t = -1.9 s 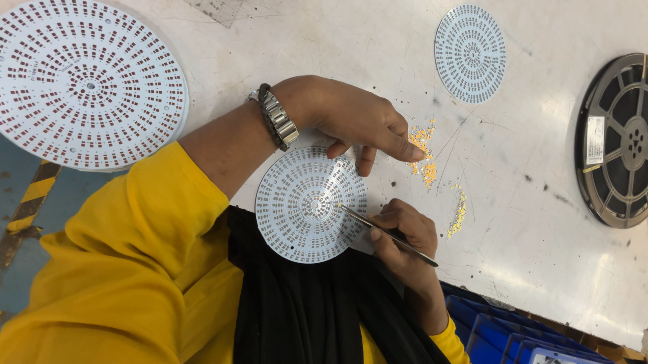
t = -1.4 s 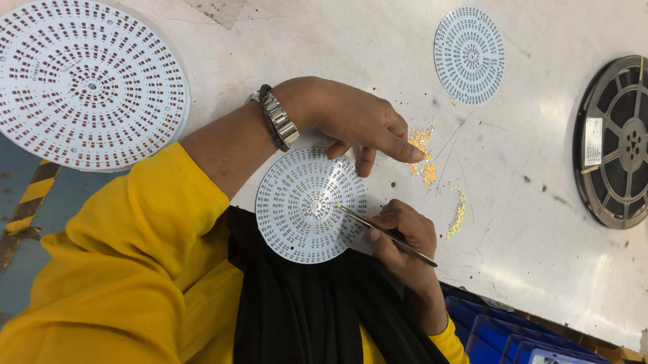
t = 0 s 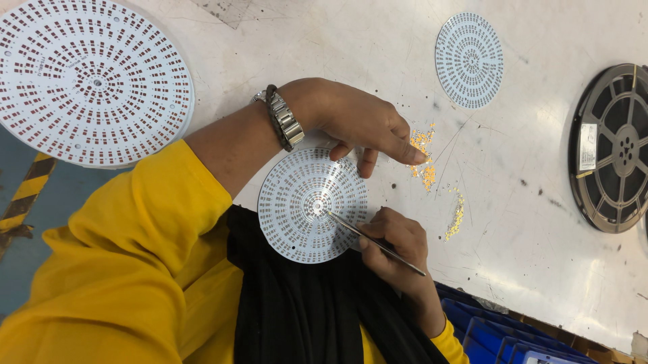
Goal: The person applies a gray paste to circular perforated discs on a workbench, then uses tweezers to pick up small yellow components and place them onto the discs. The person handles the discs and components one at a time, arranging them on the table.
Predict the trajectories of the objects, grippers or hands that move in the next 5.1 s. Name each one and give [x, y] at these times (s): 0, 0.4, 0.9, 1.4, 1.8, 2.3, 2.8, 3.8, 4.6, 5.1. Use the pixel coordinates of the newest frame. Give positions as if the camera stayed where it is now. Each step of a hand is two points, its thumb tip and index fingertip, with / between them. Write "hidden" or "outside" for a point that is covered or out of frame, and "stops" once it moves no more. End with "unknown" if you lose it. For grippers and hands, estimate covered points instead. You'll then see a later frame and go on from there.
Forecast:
metal tweezers: [377, 244] [371, 247] [367, 248] [400, 256] [370, 255] [364, 256] [358, 255] [421, 241] [430, 246] [425, 241]
left hand: [418, 165]/[386, 156] [419, 165]/[386, 159] [418, 165]/[385, 158] [413, 168]/[388, 163] [413, 166]/[390, 161] [413, 168]/[388, 162] [413, 168]/[389, 160] [404, 170]/[384, 162] [378, 172]/[359, 166] [378, 172]/[358, 167]
right hand: [360, 238]/[364, 231] [354, 242]/[360, 233] [351, 242]/[356, 233] [379, 245]/[383, 238] [353, 248]/[356, 240] [348, 245]/[353, 237] [341, 246]/[348, 239] [410, 231]/[411, 228] [422, 235]/[426, 232] [413, 230]/[421, 228]

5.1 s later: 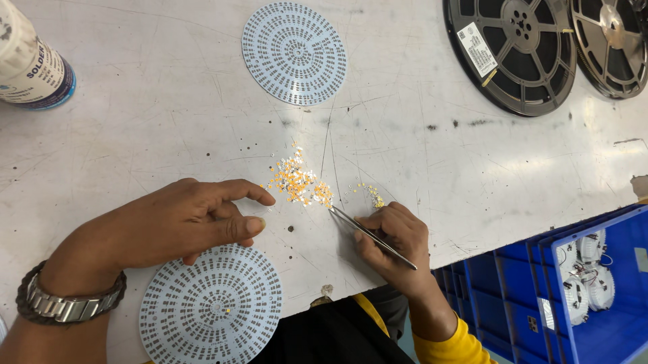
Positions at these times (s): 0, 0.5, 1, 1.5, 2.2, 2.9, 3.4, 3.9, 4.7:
metal tweezers: [374, 238] [372, 238] [342, 288] [327, 275] [317, 279] [363, 277] [358, 296] [364, 284] outside
small yellow component: hidden [329, 207] [275, 286] [255, 286] [244, 289] hidden hidden hidden [252, 261]
left hand: [267, 222]/[265, 211] [265, 223]/[264, 211] [279, 214]/[278, 195] [290, 211]/[285, 194] [291, 209]/[286, 193] [318, 315]/[324, 283] [291, 327]/[285, 325] [267, 347]/[269, 343] outside
right hand: [356, 234]/[364, 227] [354, 234]/[362, 228] [327, 286]/[328, 278] [310, 282]/[303, 270] [303, 285]/[298, 273] [351, 264]/[338, 252] [345, 281]/[319, 277] [357, 283]/[338, 284] outside

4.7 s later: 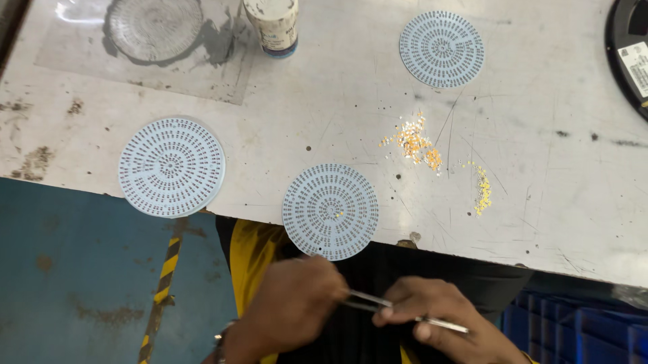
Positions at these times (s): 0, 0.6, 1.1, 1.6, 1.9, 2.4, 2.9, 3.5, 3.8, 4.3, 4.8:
metal tweezers: [405, 311] [454, 219] [496, 234] [455, 264] [470, 267] [490, 217] [493, 217] [419, 245] [415, 246] [458, 213] [449, 211]
pale blue perforated disc: [330, 211] [339, 209] [355, 187] stops
small yellow component: hidden hidden hidden hidden hidden hidden [465, 167] [372, 201] stops
left hand: [334, 289]/[328, 288] [279, 249]/[305, 247] [293, 192]/[295, 192] [346, 93]/[339, 126] [336, 100]/[333, 127] [344, 112]/[334, 138] [348, 113]/[341, 136] [367, 104]/[361, 126] [366, 106]/[358, 128] [359, 105]/[352, 132] [359, 109]/[352, 132]
right hand: [422, 323]/[394, 311] [465, 222]/[447, 208] [485, 237]/[482, 209] [438, 254]/[448, 257] [451, 245]/[455, 238] [475, 205]/[482, 199] [478, 207]/[484, 200] [398, 237]/[403, 228] [395, 237]/[402, 226] [444, 200]/[449, 194] [435, 198]/[441, 192]

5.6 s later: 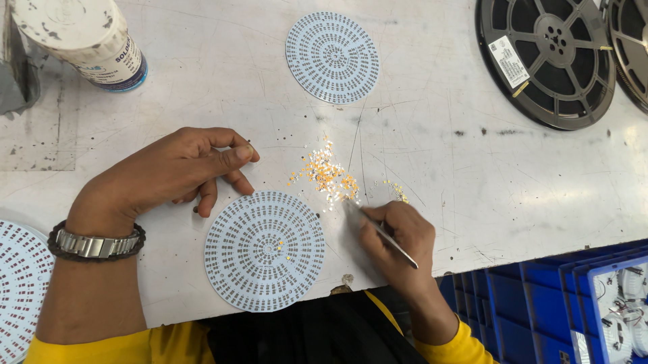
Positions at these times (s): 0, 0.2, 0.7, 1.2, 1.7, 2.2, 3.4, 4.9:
metal tweezers: [383, 234] [384, 240] [378, 243] [377, 243] [364, 290] [364, 289] [361, 278] [378, 224]
small yellow component: hidden hidden hidden [338, 209] [305, 263] [306, 262] [298, 256] [293, 261]
left hand: [253, 148]/[251, 168] [253, 150]/[252, 169] [253, 153]/[248, 170] [254, 155]/[250, 171] [256, 154]/[257, 164] [256, 153]/[255, 164] [265, 151]/[262, 161] [254, 157]/[248, 173]
right hand: [367, 220]/[371, 214] [365, 229]/[370, 223] [359, 234]/[364, 225] [359, 234]/[363, 223] [342, 285]/[344, 273] [345, 282]/[349, 272] [340, 274]/[341, 262] [360, 214]/[365, 207]

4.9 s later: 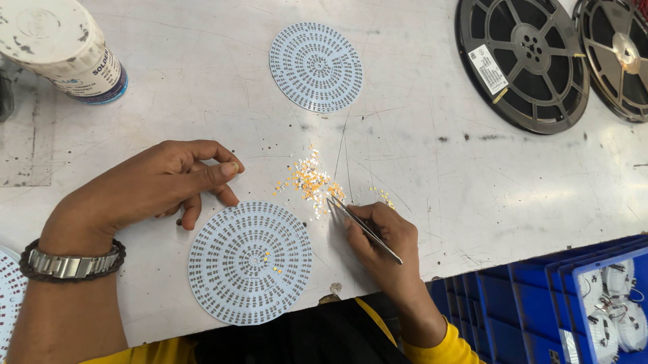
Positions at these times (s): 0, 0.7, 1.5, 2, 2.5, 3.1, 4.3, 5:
metal tweezers: [367, 231] [374, 249] [348, 303] [362, 244] [365, 247] [363, 299] [355, 246] [348, 243]
small yellow component: hidden [327, 215] [284, 281] stops
left hand: [240, 167]/[235, 183] [245, 163]/[242, 176] [245, 164]/[244, 172] [242, 164]/[238, 180] [242, 164]/[235, 182] [241, 165]/[242, 174] [237, 167]/[235, 179] [241, 166]/[238, 178]
right hand: [349, 221]/[353, 214] [354, 242]/[356, 233] [327, 288]/[332, 276] [342, 234]/[348, 226] [344, 237]/[348, 230] [335, 284]/[339, 276] [336, 238]/[338, 227] [332, 237]/[336, 225]

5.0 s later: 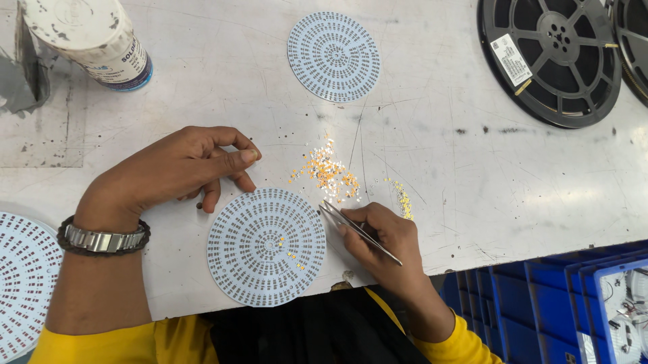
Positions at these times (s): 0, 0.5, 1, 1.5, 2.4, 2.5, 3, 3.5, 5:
metal tweezers: [361, 234] [366, 232] [368, 313] [361, 309] [374, 244] [378, 245] [372, 243] [372, 240] [361, 316]
small yellow component: hidden [326, 201] [319, 277] [314, 273] [305, 276] [305, 276] [305, 276] [305, 276] hidden
right hand: [346, 227]/[350, 216] [350, 227]/[352, 215] [347, 301]/[352, 292] [340, 298]/[344, 287] [356, 235]/[360, 224] [358, 235]/[362, 226] [352, 238]/[356, 224] [354, 233]/[358, 221] [341, 303]/[345, 294]

